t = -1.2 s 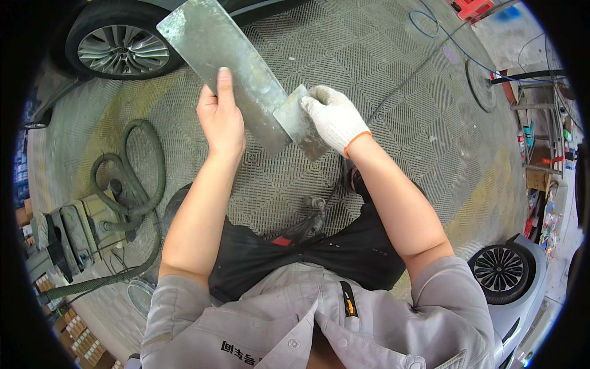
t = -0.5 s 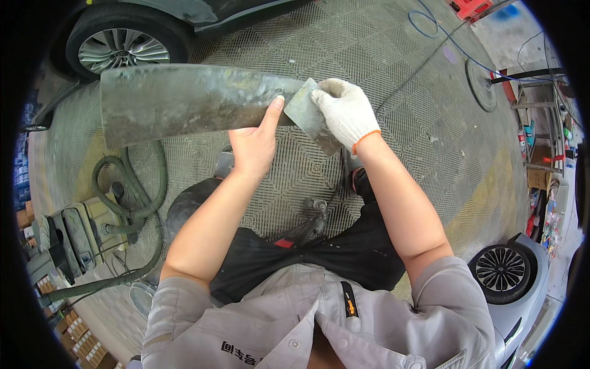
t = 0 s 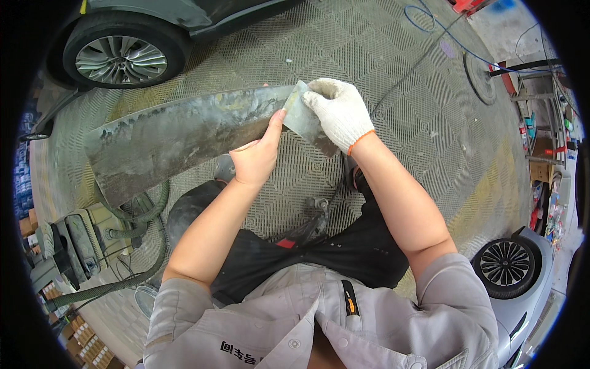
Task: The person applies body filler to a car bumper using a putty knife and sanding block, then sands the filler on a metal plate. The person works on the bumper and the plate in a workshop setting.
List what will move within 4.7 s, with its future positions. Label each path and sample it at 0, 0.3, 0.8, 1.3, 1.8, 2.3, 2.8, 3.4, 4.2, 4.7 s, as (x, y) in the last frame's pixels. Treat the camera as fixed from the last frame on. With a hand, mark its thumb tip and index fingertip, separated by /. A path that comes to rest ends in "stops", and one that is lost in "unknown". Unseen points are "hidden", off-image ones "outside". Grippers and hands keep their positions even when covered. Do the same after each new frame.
long metal plate: (198, 131) (201, 109) (203, 121) (204, 133) (201, 142) (203, 135) (198, 123) (196, 132) (196, 130) (201, 102)
small metal putty scraper: (310, 118) (303, 113) (303, 113) (310, 117) (309, 115) (310, 115) (317, 108) (314, 108) (310, 108) (314, 104)
left hand: (283, 114)/(266, 93) (271, 105)/(252, 86) (270, 105)/(245, 82) (285, 109)/(260, 83) (284, 115)/(264, 91) (292, 121)/(278, 95) (286, 105)/(272, 91) (289, 110)/(271, 85) (291, 120)/(278, 93) (288, 100)/(276, 85)
right hand: (305, 96)/(305, 89) (301, 92)/(302, 90) (304, 88)/(304, 90) (308, 91)/(309, 91) (308, 92)/(310, 89) (307, 99)/(310, 92) (318, 86)/(320, 83) (315, 87)/(316, 83) (312, 94)/(312, 89) (316, 82)/(318, 79)

